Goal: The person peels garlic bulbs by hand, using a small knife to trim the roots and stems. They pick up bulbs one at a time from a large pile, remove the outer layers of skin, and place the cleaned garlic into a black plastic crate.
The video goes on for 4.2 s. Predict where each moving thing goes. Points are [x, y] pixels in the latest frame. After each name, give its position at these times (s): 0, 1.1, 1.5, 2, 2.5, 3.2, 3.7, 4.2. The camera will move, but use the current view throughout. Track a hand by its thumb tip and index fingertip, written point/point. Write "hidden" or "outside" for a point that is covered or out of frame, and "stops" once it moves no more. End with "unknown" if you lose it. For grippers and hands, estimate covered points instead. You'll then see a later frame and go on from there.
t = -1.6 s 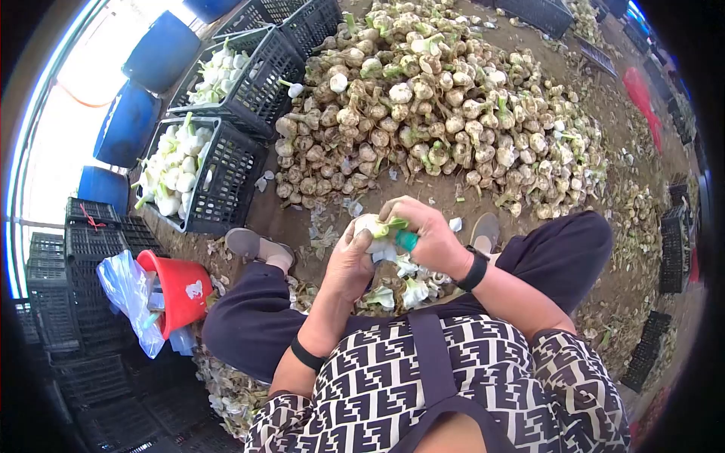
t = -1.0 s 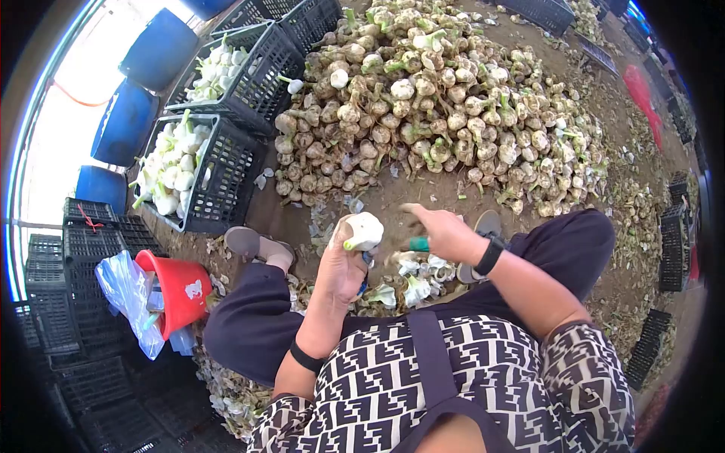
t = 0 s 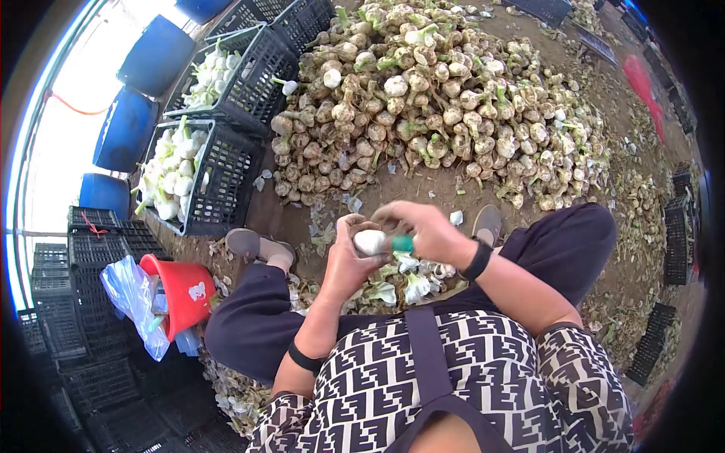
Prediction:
small blue-handled knife: hidden [379, 231] [378, 239] [378, 251] [377, 266] [370, 261] hidden hidden
garlic bulb: hidden [444, 135] [383, 223] [365, 232] [375, 237] [360, 232] [360, 242] [378, 241]
left hand: [392, 256]/[361, 218] [382, 200]/[384, 197] [398, 235]/[380, 206] [380, 242]/[364, 221] [364, 238]/[376, 221] [343, 226]/[363, 218] [367, 243]/[373, 229] [392, 249]/[376, 223]
right hand: [391, 242]/[386, 228] [453, 145]/[455, 142] [398, 220]/[400, 216] [383, 229]/[385, 219] [395, 231]/[387, 220] [387, 231]/[378, 212] [392, 234]/[389, 229] [389, 226]/[386, 221]

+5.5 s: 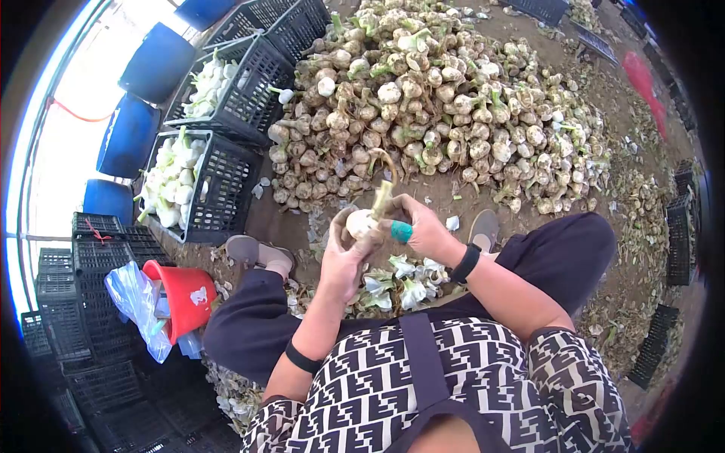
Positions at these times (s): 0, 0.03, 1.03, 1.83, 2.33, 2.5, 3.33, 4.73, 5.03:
small blue-handled knife: hidden hidden [357, 271] [361, 280] [363, 285] [356, 278] hidden hidden hidden
garlic bulb: [362, 224] [365, 228] [352, 244] [351, 241] [367, 257] [359, 247] [378, 266] [364, 244] [374, 252]
left hand: [367, 234]/[356, 209] [372, 239]/[354, 211] [338, 242]/[354, 225] [337, 241]/[354, 224] [343, 256]/[362, 238] [335, 243]/[353, 229] [376, 287]/[374, 242] [361, 266]/[356, 219] [371, 273]/[370, 224]
right hand: [382, 224]/[385, 210] [380, 223]/[383, 213] [377, 240]/[377, 226] [371, 244]/[369, 227] [411, 208]/[411, 203] [389, 236]/[381, 219] [412, 215]/[409, 208] [396, 260]/[394, 262] [395, 238]/[389, 227]

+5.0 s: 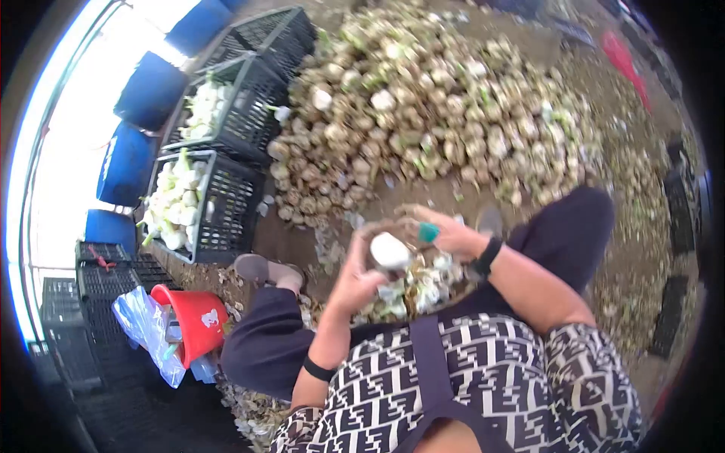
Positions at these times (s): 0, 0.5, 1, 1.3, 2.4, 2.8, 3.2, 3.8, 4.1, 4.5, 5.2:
small blue-handled knife: hidden hidden hidden hidden [377, 253] [327, 238] [343, 256] [374, 262] [381, 268] [372, 291] hidden
garlic bulb: [389, 250] [383, 212] [229, 18] hidden hidden hidden hidden hidden hidden hidden hidden
garlic bulb: hidden hidden hidden hidden [370, 227] [370, 232] [358, 236] [366, 233] [374, 239] [365, 251] [367, 251]
left hand: [388, 272]/[382, 224] [354, 247]/[331, 228] [353, 241]/[341, 226] [350, 235]/[341, 225] [366, 234]/[361, 211] [385, 249]/[356, 219] [373, 248]/[344, 221] [358, 235]/[371, 220] [360, 244]/[374, 222] [358, 263]/[358, 231] [359, 250]/[364, 234]
right hand: [408, 236]/[400, 227] [377, 187]/[374, 204] [294, 183]/[297, 183] [408, 216]/[409, 215] [376, 240]/[381, 208] [372, 223]/[378, 224] [370, 228]/[374, 221] [387, 231]/[383, 219] [393, 225]/[393, 223] [430, 199]/[426, 177] [394, 243]/[390, 236]

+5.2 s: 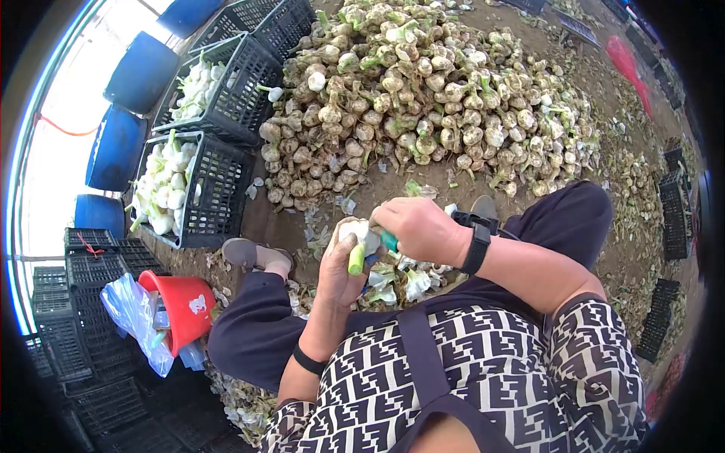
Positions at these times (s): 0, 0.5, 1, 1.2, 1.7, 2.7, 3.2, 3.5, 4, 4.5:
garlic bulb: [359, 238] [359, 232] [370, 243] [365, 240] [361, 244] [362, 236] [281, 76] hidden hidden hidden
garlic bulb: hidden hidden hidden hidden hidden hidden hidden hidden [363, 138] [363, 214]
left hand: [351, 237]/[356, 220] [347, 234]/[354, 215] [373, 265]/[371, 224] [376, 261]/[366, 221] [374, 256]/[351, 222] [377, 250]/[345, 209] [350, 235]/[341, 220] [340, 225]/[334, 214] [344, 216]/[342, 210] [372, 223]/[354, 201]
right hand: [388, 230]/[384, 223] [393, 226]/[385, 215] [395, 217]/[390, 208] [407, 205]/[403, 194] [386, 240]/[380, 231] [391, 210]/[385, 213] [294, 62]/[288, 84] [339, 116]/[344, 117] [364, 135]/[365, 140] [379, 210]/[379, 204]

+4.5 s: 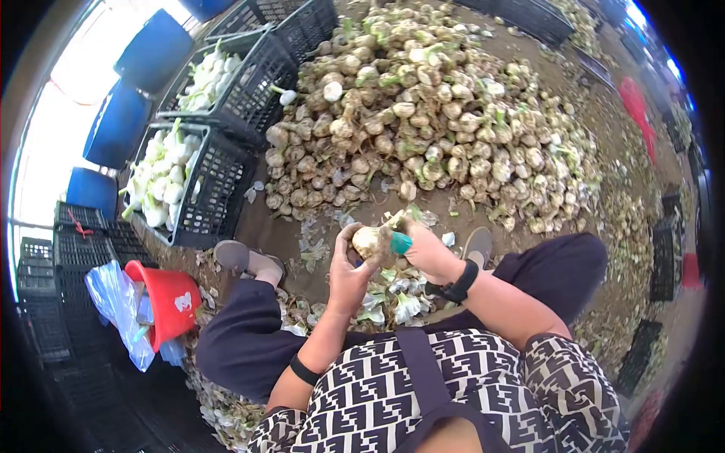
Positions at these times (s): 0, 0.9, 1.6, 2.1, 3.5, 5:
small blue-handled knife: hidden [372, 282] [388, 311] hidden [351, 257] hidden
garlic bulb: [368, 241] [371, 248] [391, 284] [380, 271] [394, 274] hidden
left hand: [378, 252]/[361, 227] [348, 242]/[371, 236] [379, 281]/[398, 261] [366, 272]/[380, 257] [409, 290]/[382, 248] [303, 195]/[286, 199]
right hand: [385, 240]/[386, 233] [401, 247]/[391, 228] [420, 267]/[412, 262] [428, 265]/[422, 235] [411, 272]/[405, 260] [394, 252]/[389, 252]

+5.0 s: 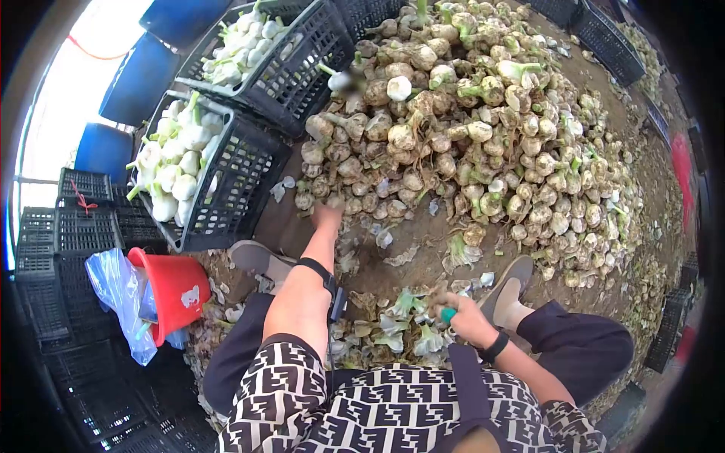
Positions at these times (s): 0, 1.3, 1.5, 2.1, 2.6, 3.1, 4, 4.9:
garlic bulb: hidden [440, 352] [443, 354] [457, 376] [431, 368] [443, 377] [335, 178] hidden
left hand: [340, 201]/[318, 200] [445, 370]/[430, 336] [429, 358]/[434, 336] [441, 389]/[456, 348] [422, 365]/[432, 341] [448, 400]/[449, 366] [295, 158]/[323, 154] [449, 332]/[440, 297]
right hand: [439, 307]/[432, 302] [457, 354]/[460, 337] [461, 359]/[460, 345] [502, 355]/[484, 353] [457, 372]/[460, 358] [466, 339]/[468, 330] [450, 317]/[447, 311] [465, 317]/[458, 304]

